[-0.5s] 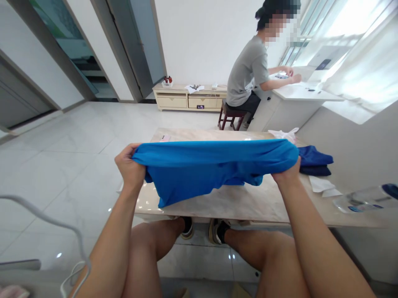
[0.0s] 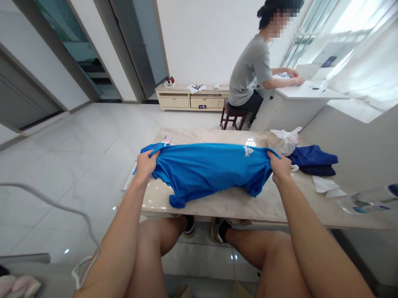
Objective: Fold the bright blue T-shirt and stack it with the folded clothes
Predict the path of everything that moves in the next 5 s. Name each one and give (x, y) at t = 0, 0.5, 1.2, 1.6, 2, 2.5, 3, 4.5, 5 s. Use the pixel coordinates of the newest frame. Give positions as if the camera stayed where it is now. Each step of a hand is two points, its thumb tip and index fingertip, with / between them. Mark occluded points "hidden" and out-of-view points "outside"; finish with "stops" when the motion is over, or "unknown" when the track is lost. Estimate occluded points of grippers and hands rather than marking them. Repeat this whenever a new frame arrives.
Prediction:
bright blue T-shirt: (208, 168) (213, 182) (203, 183) (209, 180) (213, 172) (208, 173) (212, 181) (216, 175) (214, 174)
left hand: (164, 152)/(165, 154) (193, 178)/(192, 159) (210, 164)/(208, 166) (181, 161)/(180, 164) (187, 155)/(185, 160) (188, 170)/(190, 171) (200, 155)/(196, 165) (188, 147)/(185, 154) (188, 147)/(186, 150)
right hand: (263, 152)/(264, 154) (237, 167)/(230, 164) (216, 192)/(218, 190) (238, 177)/(243, 183) (254, 163)/(256, 167) (232, 173)/(230, 173) (229, 164)/(226, 162) (252, 154)/(250, 161) (253, 153)/(250, 158)

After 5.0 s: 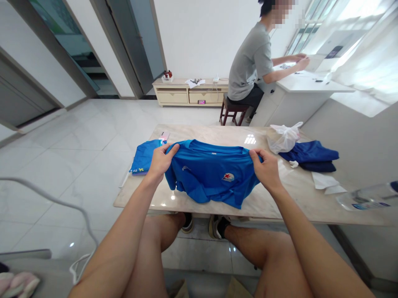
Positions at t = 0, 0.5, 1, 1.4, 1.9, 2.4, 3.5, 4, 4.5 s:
bright blue T-shirt: (210, 172) (214, 187) (206, 169) (212, 214) (218, 216) (214, 214) (221, 228) (225, 228) (213, 177)
left hand: (182, 144)/(181, 147) (176, 187)/(173, 182) (100, 152)/(104, 153) (97, 204)/(101, 198) (128, 213)/(128, 210) (89, 184)/(87, 194) (5, 206)/(50, 176) (113, 227)/(122, 219) (170, 147)/(168, 137)
right hand: (250, 150)/(248, 155) (262, 170)/(252, 168) (338, 134)/(329, 132) (339, 181)/(327, 172) (331, 199)/(316, 191) (379, 185)/(350, 189) outside (353, 219)/(340, 204) (251, 135)/(254, 126)

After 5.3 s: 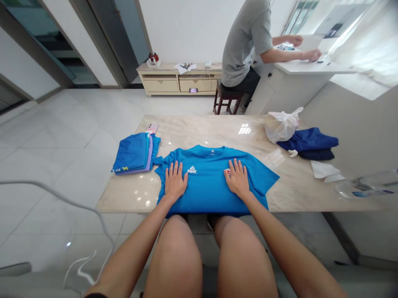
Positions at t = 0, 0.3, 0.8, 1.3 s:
left hand: (186, 174)/(182, 163) (185, 186)/(185, 179) outside/(167, 276) (162, 297)/(158, 267)
right hand: (225, 172)/(229, 162) (232, 178)/(232, 169) outside (231, 289)/(254, 267)

